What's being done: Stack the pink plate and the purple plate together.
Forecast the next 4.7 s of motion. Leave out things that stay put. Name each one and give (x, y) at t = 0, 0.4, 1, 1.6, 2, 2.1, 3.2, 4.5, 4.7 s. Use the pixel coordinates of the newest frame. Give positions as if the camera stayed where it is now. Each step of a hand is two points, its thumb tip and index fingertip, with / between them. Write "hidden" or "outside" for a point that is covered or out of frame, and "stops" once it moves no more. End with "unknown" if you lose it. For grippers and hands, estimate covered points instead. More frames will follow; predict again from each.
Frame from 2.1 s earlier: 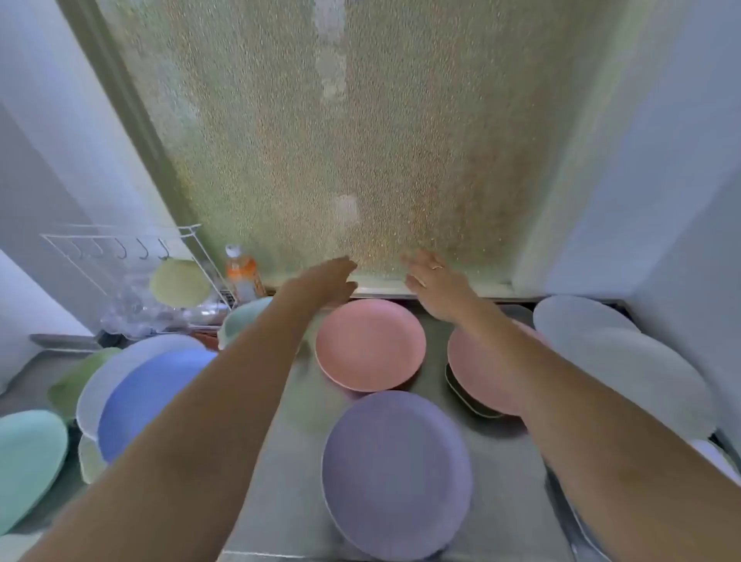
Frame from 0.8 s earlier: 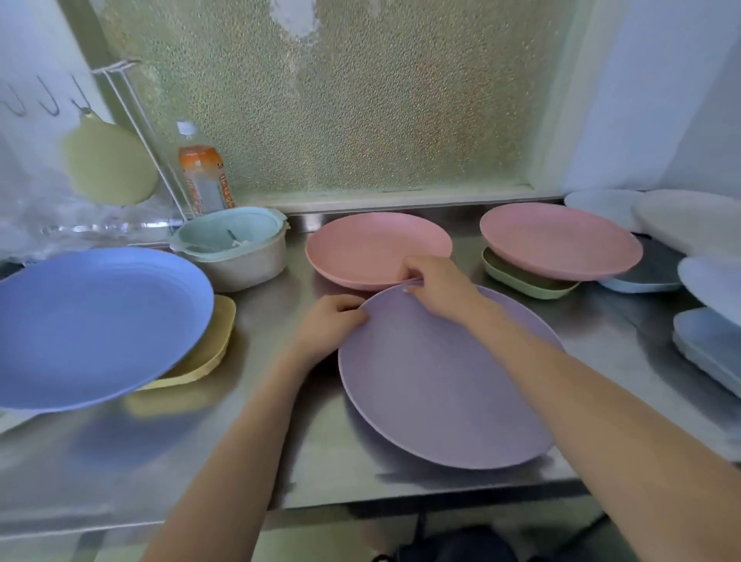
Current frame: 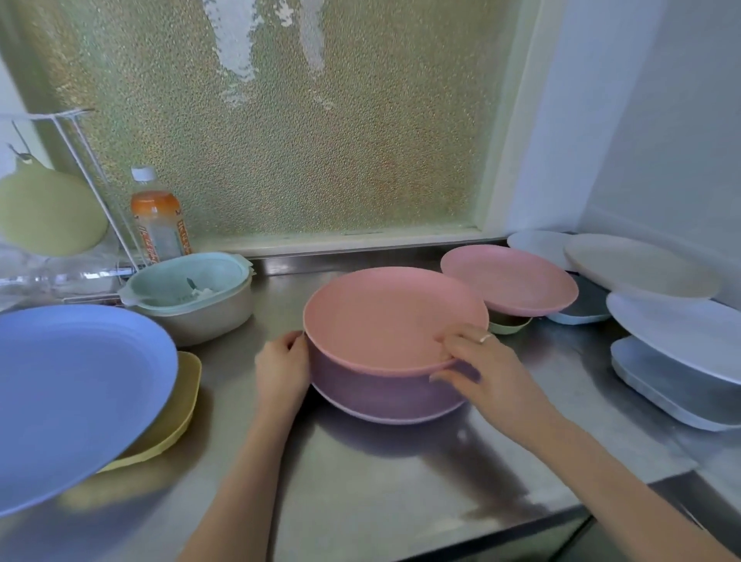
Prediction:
large purple plate: (388, 396) (389, 419) (388, 420) (392, 418) (397, 419) (396, 418) (401, 421) (421, 423) (422, 423)
large pink plate: (395, 320) (390, 349) (387, 349) (393, 349) (398, 350) (387, 357) (399, 408) (416, 415) (418, 414)
smaller pink plate: (508, 278) (508, 278) (508, 278) (504, 281) (469, 270) (442, 283) (422, 409) stops
beige plate: (640, 265) (640, 265) (640, 265) (640, 265) (640, 265) (640, 265) (640, 265) (631, 262) (568, 260)
left hand: (301, 337)/(312, 353) (311, 329)/(321, 311) (307, 341)/(322, 321) (306, 324)/(307, 330) (313, 322)/(310, 315) (312, 322)/(313, 314) (316, 325)/(332, 313) (339, 328)/(355, 313) (338, 327)/(356, 310)
right hand: (434, 371)/(449, 370) (454, 347)/(439, 358) (453, 337)/(460, 305) (514, 317)/(501, 320) (490, 310)/(480, 304) (469, 340)/(454, 328) (547, 326)/(532, 294) (634, 302)/(617, 279) (592, 310)/(572, 279)

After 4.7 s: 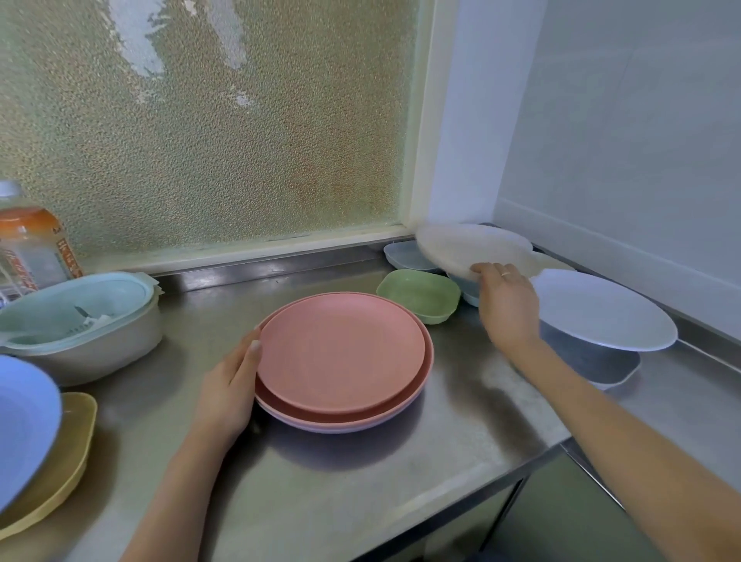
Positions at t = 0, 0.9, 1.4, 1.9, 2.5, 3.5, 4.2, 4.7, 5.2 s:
large purple plate: (342, 430) (327, 434) (328, 435) (359, 444) stops
large pink plate: (343, 419) (326, 424) (328, 425) (357, 434) stops
beige plate: (477, 251) (329, 353) (330, 355) (338, 408) stops
blue plate: (21, 423) (21, 423) (21, 423) (21, 423) outside (350, 334) (343, 341) (338, 400) (338, 400)
left hand: (255, 341)/(275, 321) (255, 345)/(272, 325) (254, 346)/(274, 327) (14, 432)/(62, 430) outside (272, 370)/(266, 328) (258, 362)/(240, 323) (35, 494)/(42, 450) unknown
right hand: (499, 296)/(481, 269) (381, 404)/(357, 396) (382, 406)/(358, 400) (169, 441)/(121, 412) outside (399, 373)/(372, 364) (413, 345)/(406, 310) (268, 399)/(244, 359) outside

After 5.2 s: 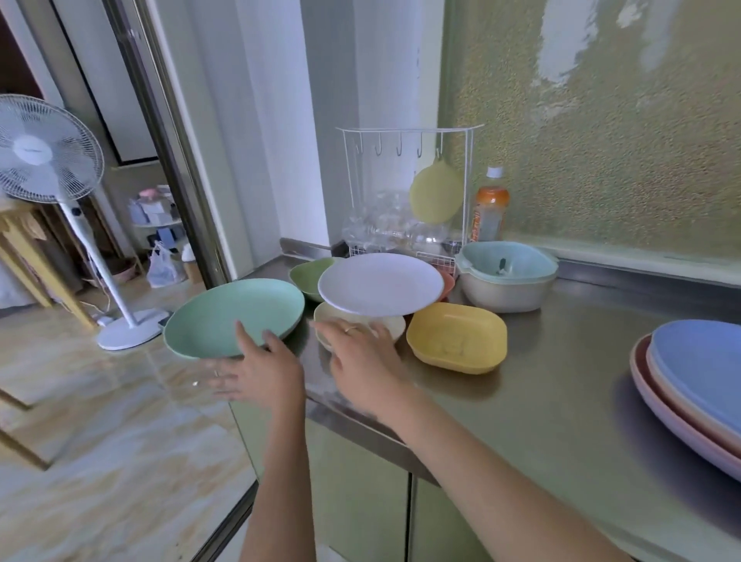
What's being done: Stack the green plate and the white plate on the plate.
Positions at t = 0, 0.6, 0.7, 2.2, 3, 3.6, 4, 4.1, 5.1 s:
green plate: (235, 316) (228, 308) (231, 298) outside outside outside outside outside hidden
left hand: (267, 334)/(243, 327) (219, 352)/(206, 338) (221, 344)/(210, 332) (676, 325)/(653, 302) (644, 343)/(661, 315) (648, 344)/(662, 317) (647, 344)/(662, 319) (648, 344)/(662, 318) (674, 328)/(699, 318)
right hand: (337, 351)/(312, 318) (280, 338)/(273, 346) (291, 333)/(278, 339) outside outside outside outside outside outside

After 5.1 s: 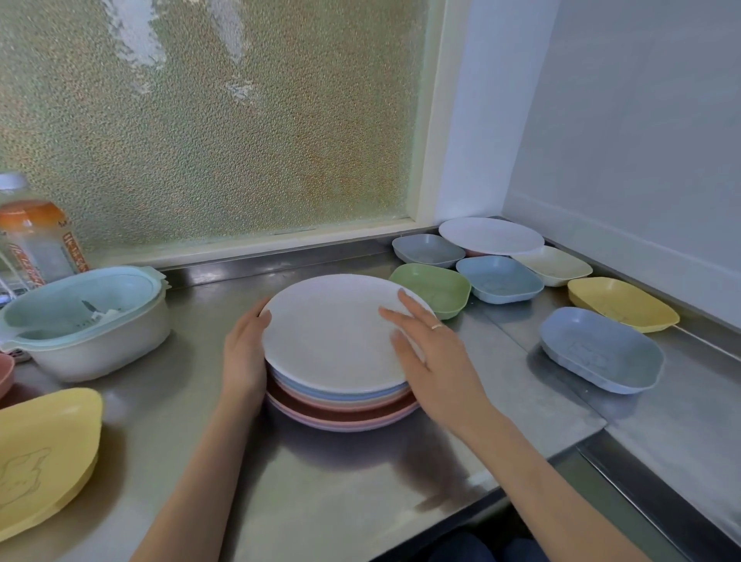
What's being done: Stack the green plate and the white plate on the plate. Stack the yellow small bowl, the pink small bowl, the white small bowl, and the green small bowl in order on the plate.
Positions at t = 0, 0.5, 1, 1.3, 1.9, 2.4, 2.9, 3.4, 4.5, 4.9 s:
white plate: (345, 331) (353, 359) stops
white plate: (491, 235) (490, 232) (486, 232) (461, 215) (345, 324) (343, 334) (342, 335) (344, 381) stops
white plate: outside outside outside outside outside outside outside outside outside (174, 323)
left hand: (269, 316)/(285, 296) (268, 327)/(286, 298) (268, 329)/(285, 297) (273, 326)/(286, 298) (262, 309)/(291, 304) (262, 314)/(286, 302) (263, 316)/(283, 295) (256, 317)/(277, 312) outside (196, 383)/(218, 357)
right hand: (393, 330)/(376, 309) (467, 254)/(466, 241) (484, 256)/(472, 254) (474, 249)/(457, 236) (394, 370)/(358, 356) (368, 356)/(347, 345) (399, 324)/(401, 289) (408, 316)/(391, 295) (40, 462)/outside (302, 278)/(316, 256)

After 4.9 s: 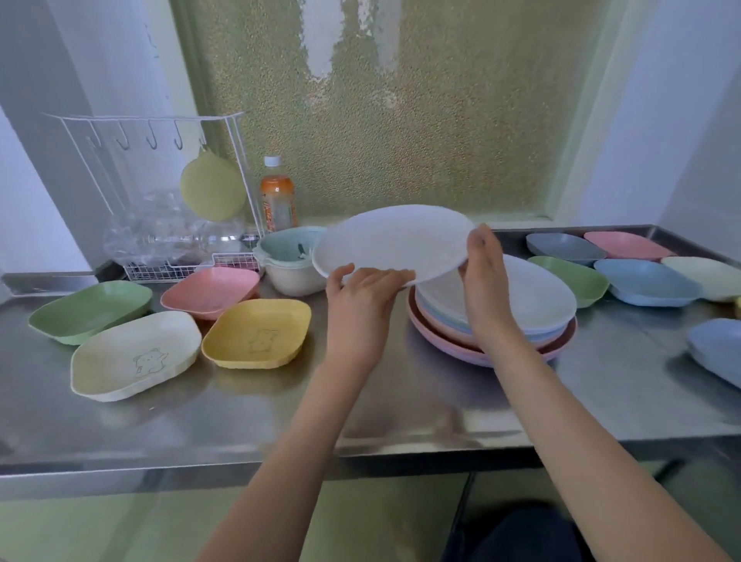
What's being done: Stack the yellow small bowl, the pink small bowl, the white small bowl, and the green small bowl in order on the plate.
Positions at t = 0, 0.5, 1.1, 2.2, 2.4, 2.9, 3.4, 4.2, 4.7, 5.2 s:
white plate: (396, 243) (501, 277) (494, 285) (459, 310) stops
small yellow bowl: (258, 333) (258, 333) (258, 333) (258, 333) (257, 331) (400, 224) (451, 271) (410, 287) stops
small pink bowl: (211, 291) (211, 291) (211, 291) (211, 291) (211, 291) (211, 291) (211, 291) (210, 290) (231, 225) (448, 274)
left hand: (389, 293)/(404, 279) (490, 308)/(508, 300) (431, 266)/(419, 250) (327, 307)/(323, 301) (301, 346)/(299, 342) (408, 268)/(419, 257) (434, 293)/(448, 288) (246, 313)/(237, 300) (228, 265)/(233, 263) (441, 283)/(448, 283)
right hand: (469, 235)/(476, 224) (572, 294)/(576, 276) (568, 292)/(579, 277) (504, 294)/(496, 279) (507, 295)/(503, 280) (508, 297)/(509, 284) (508, 298)/(509, 283) (510, 295)/(502, 285) (510, 296)/(506, 284) (508, 298)/(508, 284)

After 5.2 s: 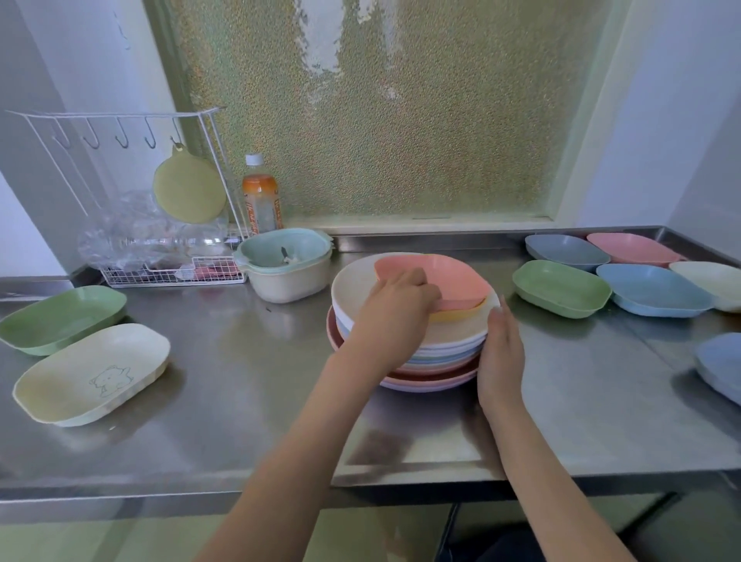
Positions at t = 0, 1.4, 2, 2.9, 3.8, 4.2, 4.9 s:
small pink bowl: (438, 280) (439, 304) stops
small white bowl: (93, 373) (112, 360) (402, 262) (379, 279) stops
small green bowl: (61, 319) (61, 319) (61, 319) (45, 319) (353, 217) (425, 260) (423, 274)
left hand: (424, 295)/(432, 295) (159, 368)/(170, 359) (422, 279)/(439, 276) (127, 328)/(126, 314) (380, 259)/(384, 256) (434, 282)/(447, 280) (425, 266)/(411, 288)
right hand: (498, 310)/(500, 293) (500, 309)/(495, 296) (496, 314)/(496, 295) (517, 329)/(513, 324) (498, 312)/(490, 298) (494, 313)/(482, 297) (495, 310)/(495, 293)

